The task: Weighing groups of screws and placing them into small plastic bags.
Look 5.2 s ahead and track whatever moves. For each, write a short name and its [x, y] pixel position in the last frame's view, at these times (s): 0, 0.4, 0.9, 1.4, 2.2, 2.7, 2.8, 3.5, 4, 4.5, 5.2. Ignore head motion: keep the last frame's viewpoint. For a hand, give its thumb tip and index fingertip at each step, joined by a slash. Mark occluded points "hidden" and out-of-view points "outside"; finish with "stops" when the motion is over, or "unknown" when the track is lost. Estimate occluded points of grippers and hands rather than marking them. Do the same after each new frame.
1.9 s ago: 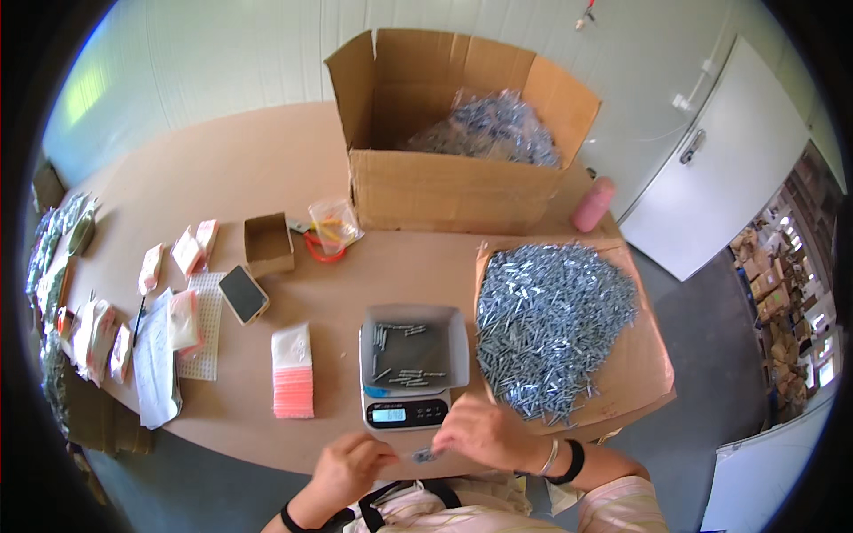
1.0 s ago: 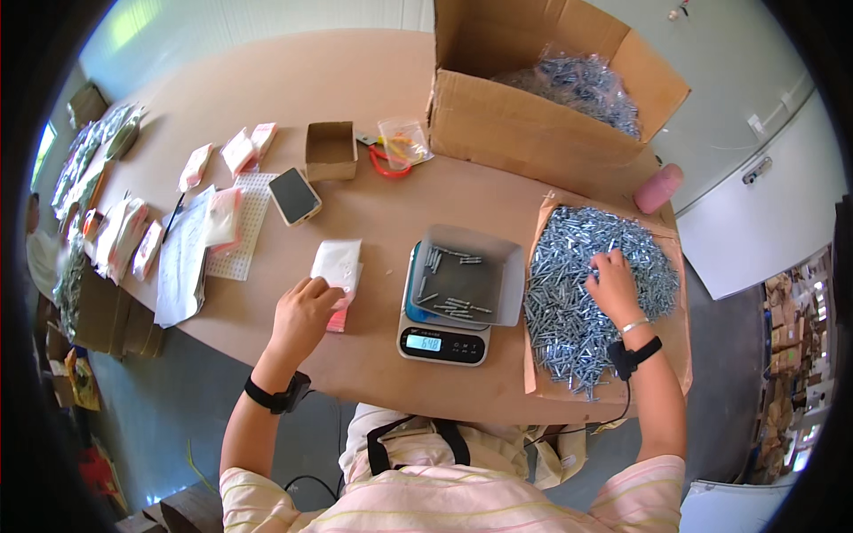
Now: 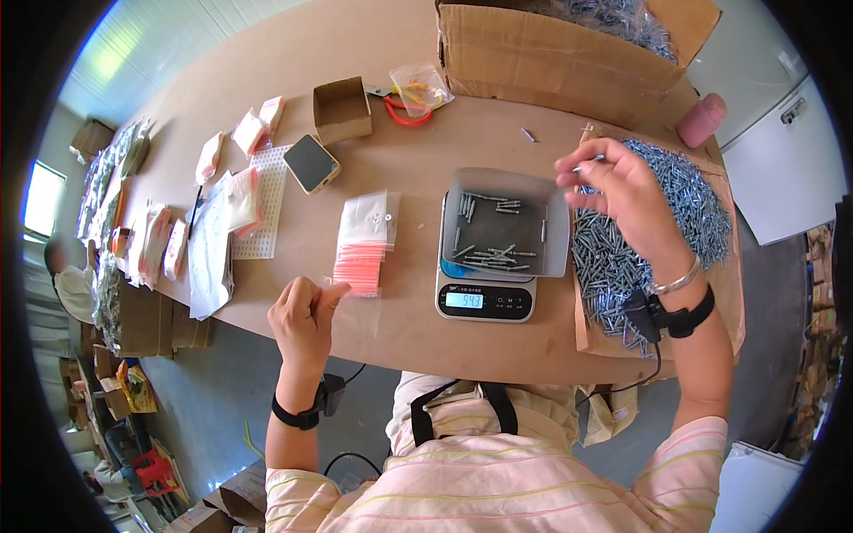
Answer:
translucent gray plastic tray: [507, 224] [507, 224] [507, 224] [507, 224] [507, 224] [507, 224] [507, 224] [479, 231] [414, 244] [405, 286] [717, 326]
small clear zip bag: [352, 306] [351, 318] [329, 320] [380, 316] [434, 326] [455, 377] [450, 364] [433, 276] [433, 266] [410, 287] [396, 308]
single silver screw: [528, 135] [528, 135] [538, 104] hidden hidden hidden hidden hidden hidden hidden hidden
left hand: [324, 286]/[314, 302] [335, 305]/[326, 311] [348, 328]/[342, 318] [397, 314]/[379, 310] [454, 338]/[435, 319] [469, 388]/[468, 363] [470, 371]/[460, 355] [448, 282]/[436, 277] [452, 275]/[433, 262] [440, 279]/[423, 260] [392, 329]/[382, 294]
right hand: [582, 165]/[572, 159] [555, 133]/[565, 130] [568, 134]/[584, 132] [509, 262]/[506, 244] [507, 327]/[519, 292] [462, 408]/[457, 382] [476, 368]/[474, 341] [495, 209]/[509, 143] [421, 320]/[424, 204] [450, 374]/[439, 288] [705, 334]/[742, 339]

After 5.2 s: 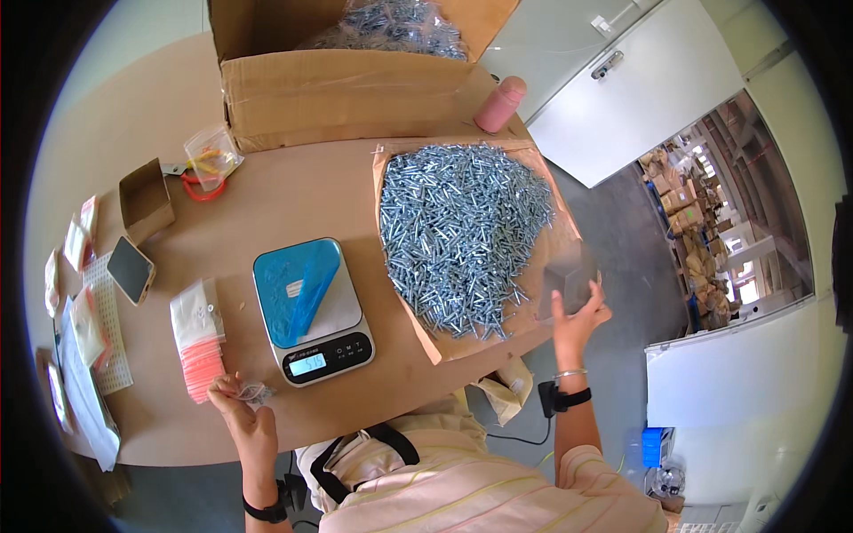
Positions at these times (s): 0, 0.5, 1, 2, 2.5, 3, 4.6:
translucent gray plastic tray: [566, 282] [564, 250] [424, 222] [298, 276] stops
small clear zip bag: [255, 394] [253, 394] [276, 398] [348, 405] [352, 399] [352, 401] hidden
left hand: [262, 415]/[236, 386] [245, 417]/[235, 391] [270, 420]/[277, 411] [330, 430]/[328, 424] [351, 418]/[346, 413] [335, 409]/[326, 409] [196, 406]/[194, 380]
right hand: [558, 293]/[599, 281] [568, 268]/[600, 259] [486, 217]/[456, 211] [380, 407]/[377, 403] [369, 407]/[363, 399] [370, 385]/[366, 379] [417, 207]/[419, 202]

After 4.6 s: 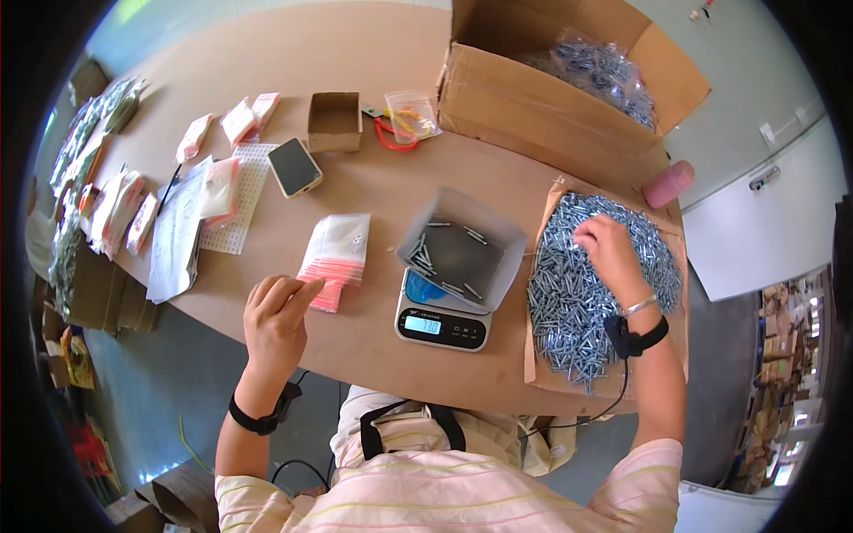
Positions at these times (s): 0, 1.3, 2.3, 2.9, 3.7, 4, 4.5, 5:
small clear zip bag: [331, 272] [323, 292] [328, 305] [358, 340] [395, 341] [393, 345] [411, 390] [392, 305]
single silver screw: hidden [475, 141] [512, 165] hidden hidden hidden hidden hidden
left hand: [304, 300]/[320, 278] [295, 297]/[312, 285] [324, 305]/[324, 300] [360, 339]/[350, 332] [408, 353]/[393, 339] [410, 354]/[392, 339] [426, 396]/[426, 362] [405, 308]/[388, 303]
right hand: [576, 242]/[579, 239] [549, 239]/[549, 237] [516, 171]/[533, 175] [489, 264]/[498, 255] [574, 256]/[583, 252] [572, 285]/[584, 264] [414, 414]/[416, 392] [502, 262]/[502, 250]

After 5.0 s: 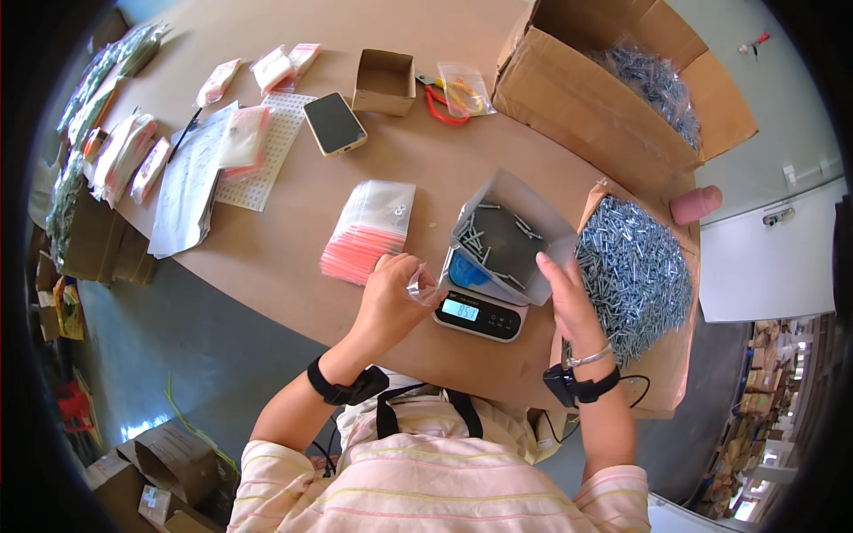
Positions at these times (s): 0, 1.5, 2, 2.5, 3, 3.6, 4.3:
translucent gray plastic tray: [512, 239] [458, 272] [567, 255] [532, 247] stops
small clear zip bag: [425, 286] [443, 281] [426, 264] [424, 277] [414, 282] [418, 290] [424, 311]
left hand: [438, 291]/[422, 284] [464, 286]/[451, 266] [443, 263]/[438, 259] [448, 292]/[436, 272] [437, 291]/[422, 281] [440, 305]/[426, 284] [412, 338]/[433, 288]
right hand: [543, 256]/[540, 243] [476, 360]/[527, 291] [634, 288]/[643, 247] [575, 276]/[599, 257] [515, 410]/[514, 405] [456, 415]/[456, 409] [439, 338]/[442, 328]

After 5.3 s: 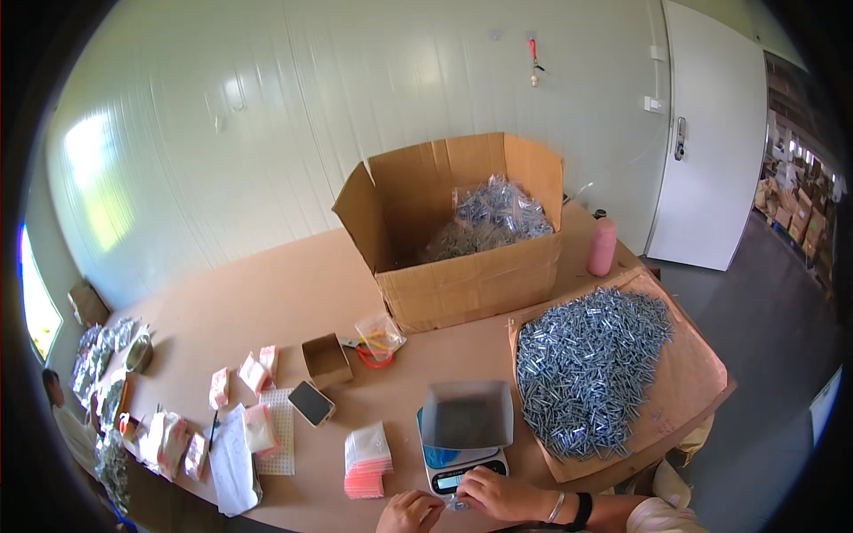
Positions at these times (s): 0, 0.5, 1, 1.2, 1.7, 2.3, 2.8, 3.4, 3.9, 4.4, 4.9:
translucent gray plastic tray: [468, 416] [468, 416] [468, 416] [468, 416] [478, 418] [690, 346] [687, 332] [667, 347] [628, 338] [466, 414] [466, 414]
small clear zip bag: [454, 502] [450, 501] [509, 247] [538, 222] hidden hidden hidden hidden hidden hidden hidden
small clear zip bag: hidden hidden hidden hidden hidden hidden [362, 449] [360, 445] [356, 450] [367, 477] [402, 504]
left hand: [439, 509]/[437, 505] [436, 505]/[439, 504] [393, 480]/[390, 459] [387, 487]/[373, 461] [378, 483]/[382, 468] [369, 479]/[369, 472] [368, 477]/[367, 475] [361, 468]/[361, 460] [352, 471]/[349, 472] [388, 500]/[389, 500] [418, 504]/[410, 499]
right hand: [461, 503]/[463, 493] [465, 509]/[455, 494] [524, 235]/[524, 238] [537, 217]/[544, 213] [503, 392]/[503, 384] [677, 368]/[708, 339] [702, 336]/[700, 338] [661, 350]/[682, 340] [673, 335]/[652, 341] [502, 383]/[511, 371] [580, 386]/[575, 385]

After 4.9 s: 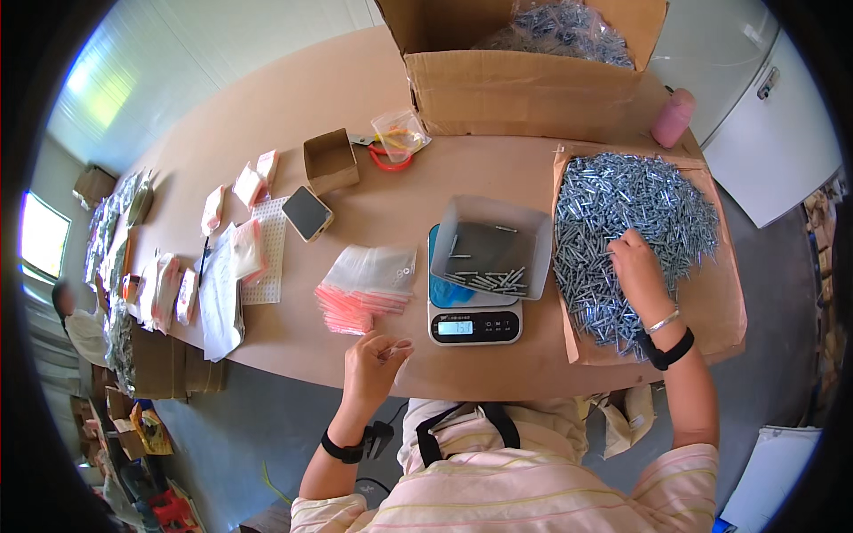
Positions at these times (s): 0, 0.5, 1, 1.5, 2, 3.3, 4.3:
translucent gray plastic tray: [492, 248] [492, 248] [492, 248] [492, 248] [492, 248] [418, 298] [548, 256]
small clear zip bag: [393, 349] [410, 356] [402, 351] [409, 354] [404, 353] [431, 314] [410, 327]
small bunch of silver screws: [617, 241] [531, 239] [607, 208] hidden hidden hidden hidden
left hand: [411, 352]/[403, 343] [429, 360]/[413, 350] [421, 355]/[405, 345] [431, 362]/[415, 349] [427, 362]/[410, 347] [437, 321]/[422, 311] [437, 322]/[415, 324]
right hand: [618, 257]/[614, 253] [539, 239]/[533, 219] [606, 215]/[605, 194] [517, 281]/[518, 260] [535, 245]/[544, 238] [444, 316]/[462, 223] [565, 315]/[661, 242]

